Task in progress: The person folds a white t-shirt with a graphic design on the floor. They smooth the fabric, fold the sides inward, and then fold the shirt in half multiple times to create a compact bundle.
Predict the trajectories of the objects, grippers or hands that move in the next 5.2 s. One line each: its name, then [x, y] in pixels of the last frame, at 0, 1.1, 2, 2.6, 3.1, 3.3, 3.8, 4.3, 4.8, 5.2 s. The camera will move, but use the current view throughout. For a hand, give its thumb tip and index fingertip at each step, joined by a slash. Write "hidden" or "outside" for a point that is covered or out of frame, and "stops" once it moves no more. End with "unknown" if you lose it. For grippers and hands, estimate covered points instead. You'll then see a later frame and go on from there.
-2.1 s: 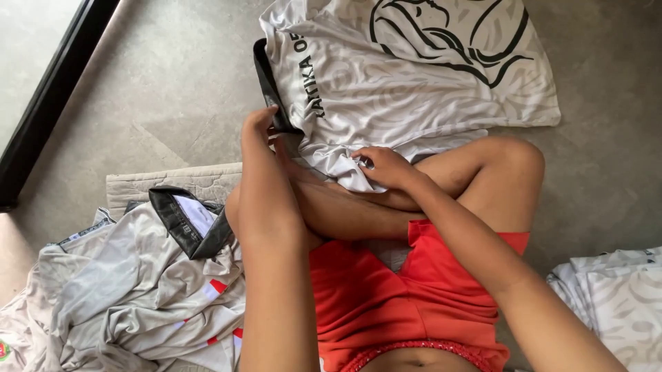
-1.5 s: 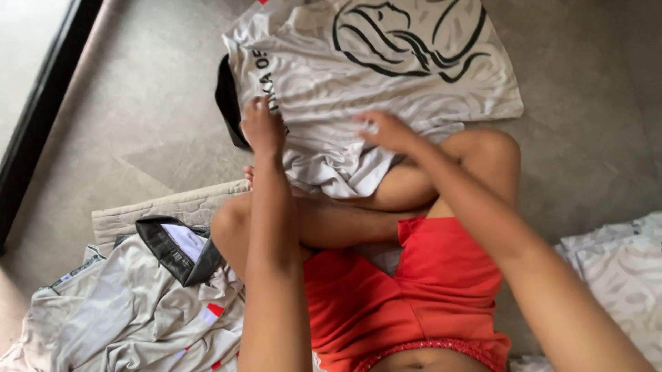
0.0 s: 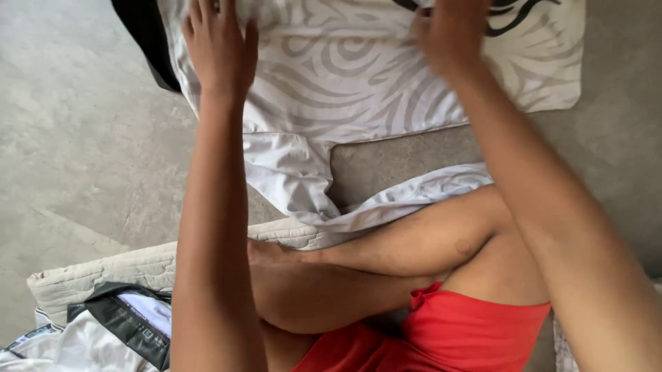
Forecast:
white long-sleeve shirt with black graphic and KARTIKA 05 print: [362, 26] [386, 30] [392, 38] [367, 74] [371, 137] [364, 130] [361, 154] [362, 87] [363, 84] [366, 74]
left hand: [245, 32]/outside [331, 184]/[320, 158] [279, 171]/[259, 172] [274, 186]/[266, 181] [283, 195]/[268, 189] [283, 193]/[268, 187] [250, 182]/[261, 184] [244, 187]/[231, 182] [220, 209]/[209, 200] [210, 188]/[186, 177]
right hand: [402, 37]/[411, 5] [538, 109]/[548, 99] [576, 115]/[568, 115] [433, 215]/[430, 184] [351, 368]/[346, 335] [356, 330]/[350, 302] [321, 246]/[333, 181] [362, 194]/[363, 184] [368, 186]/[367, 180] [420, 185]/[419, 178]

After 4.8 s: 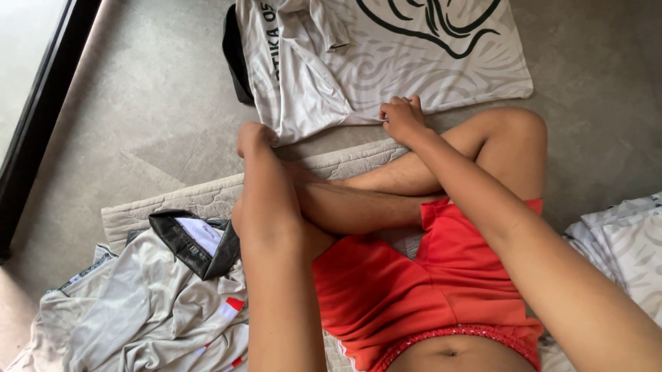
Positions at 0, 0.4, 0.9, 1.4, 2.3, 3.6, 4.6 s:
white long-sleeve shirt with black graphic and KARTIKA 05 print: [378, 33] [379, 28] [381, 21] [388, 20] [378, 30] [375, 25] [326, 26]
left hand: [271, 138]/[261, 137] [266, 119]/[249, 111] [367, 124]/[367, 115] [377, 129]/[373, 126] [288, 121]/[270, 127] [305, 63]/[276, 40] [299, 88]/[284, 77]
right hand: [384, 124]/[383, 120] [425, 125]/[424, 121] [512, 84]/[521, 75] [515, 69]/[525, 52] [505, 108]/[517, 105] [412, 46]/[427, 15] [383, 78]/[375, 52]

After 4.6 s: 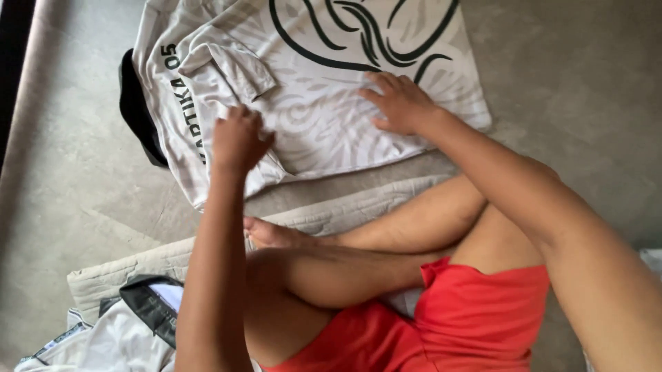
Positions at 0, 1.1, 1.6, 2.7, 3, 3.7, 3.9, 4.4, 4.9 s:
white long-sleeve shirt with black graphic and KARTIKA 05 print: [305, 64] [319, 72] [322, 72] [321, 87] [308, 85] [296, 89] [298, 83] [297, 84] [304, 77]
left hand: [277, 137]/[259, 124] [332, 188]/[327, 176] [333, 186]/[328, 179] [299, 162]/[278, 159] [280, 147]/[265, 152] [275, 133]/[281, 135] [271, 132]/[270, 132] [259, 128]/[264, 117] [266, 120]/[278, 122]
right hand: [374, 121]/[365, 91] [483, 120]/[487, 115] [496, 120]/[497, 113] [414, 151]/[414, 145] [310, 143]/[312, 128] [311, 28]/[303, 27] [334, 32]/[335, 30] [256, 60]/[261, 84] unknown

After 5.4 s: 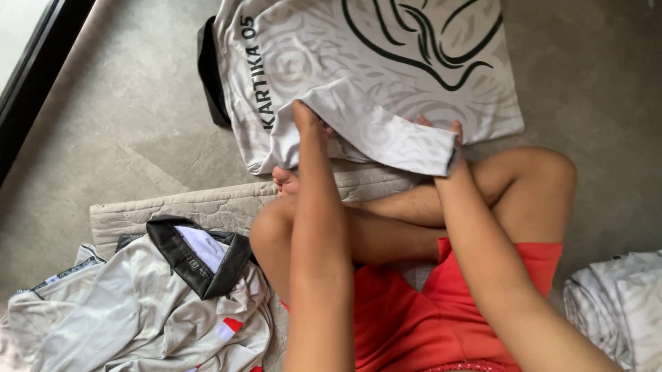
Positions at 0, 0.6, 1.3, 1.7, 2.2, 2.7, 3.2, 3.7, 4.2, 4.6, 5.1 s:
white long-sleeve shirt with black graphic and KARTIKA 05 print: [364, 57] [376, 58] [379, 66] [376, 60] [381, 58] [379, 59] [381, 59] [379, 59] [383, 58] [386, 57] [376, 60]
left hand: [294, 93]/[307, 105] [322, 116]/[315, 120] [357, 144]/[353, 132] [350, 143]/[352, 139] [345, 140]/[346, 139] [372, 158]/[373, 157] [377, 164]/[379, 164] [377, 162]/[377, 166] [368, 152]/[357, 127] [374, 154]/[366, 131] [383, 167]/[378, 159]
right hand: [454, 113]/[421, 116] [404, 158]/[411, 136] [481, 118]/[489, 123] [473, 124]/[480, 124] [493, 121]/[493, 122] [506, 125]/[508, 128] [515, 138]/[520, 137] [514, 135]/[522, 134] [474, 140]/[467, 115] [500, 135]/[508, 99] [461, 153]/[459, 146]

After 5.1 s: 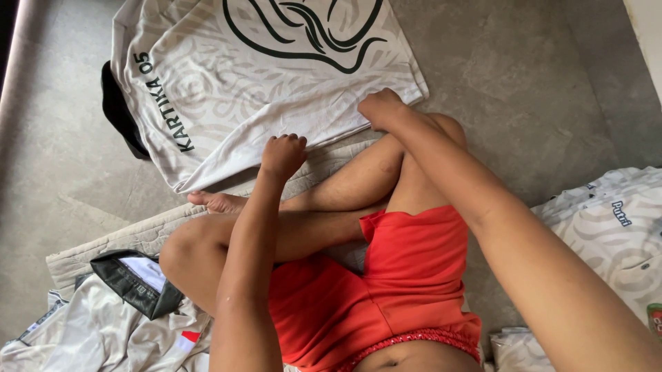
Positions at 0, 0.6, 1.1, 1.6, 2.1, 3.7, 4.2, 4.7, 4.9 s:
white long-sleeve shirt with black graphic and KARTIKA 05 print: [264, 57] [263, 57] [264, 58] [264, 57] [265, 55] [267, 44] [267, 44] [261, 49] [260, 46]
left hand: [305, 156]/[299, 149] [300, 152]/[296, 144] [287, 168]/[279, 144] [262, 162]/[256, 148] [249, 157]/[245, 147] [218, 103]/[214, 97] [239, 117]/[236, 108] [236, 137]/[235, 121] [232, 129]/[232, 120]
right hand: [375, 125]/[372, 119] [375, 126]/[375, 118] [380, 112]/[380, 115] [387, 107]/[384, 113] [393, 102]/[389, 108] [367, 26]/[360, 22] [348, 78]/[344, 56] [354, 85]/[347, 77] [350, 85]/[343, 73]

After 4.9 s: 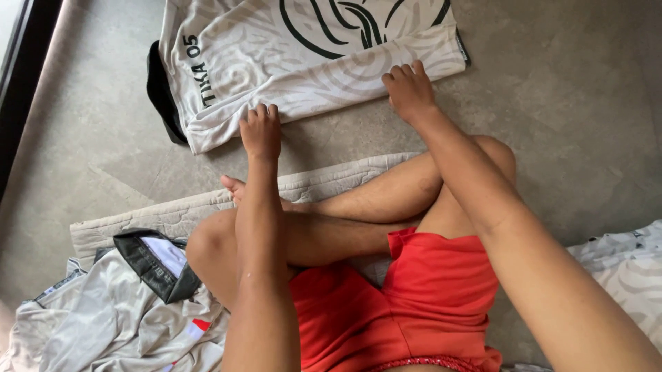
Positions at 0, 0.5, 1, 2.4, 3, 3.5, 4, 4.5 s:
white long-sleeve shirt with black graphic and KARTIKA 05 print: [308, 46] [318, 46] [335, 67] [322, 58] [341, 53] [347, 65] [351, 76] [351, 74]
left hand: [267, 126]/[269, 118] [285, 121]/[284, 114] [244, 170]/[237, 174] [304, 130]/[313, 123] [334, 124]/[335, 121] [330, 130]/[331, 128] [342, 150]/[342, 141] [297, 146]/[286, 138]
right hand: [394, 96]/[389, 84] [402, 90]/[403, 87] [323, 141]/[315, 129] [425, 91]/[429, 81] [487, 58]/[489, 70] [491, 78]/[495, 78] [405, 112]/[407, 83] [402, 131]/[395, 117]

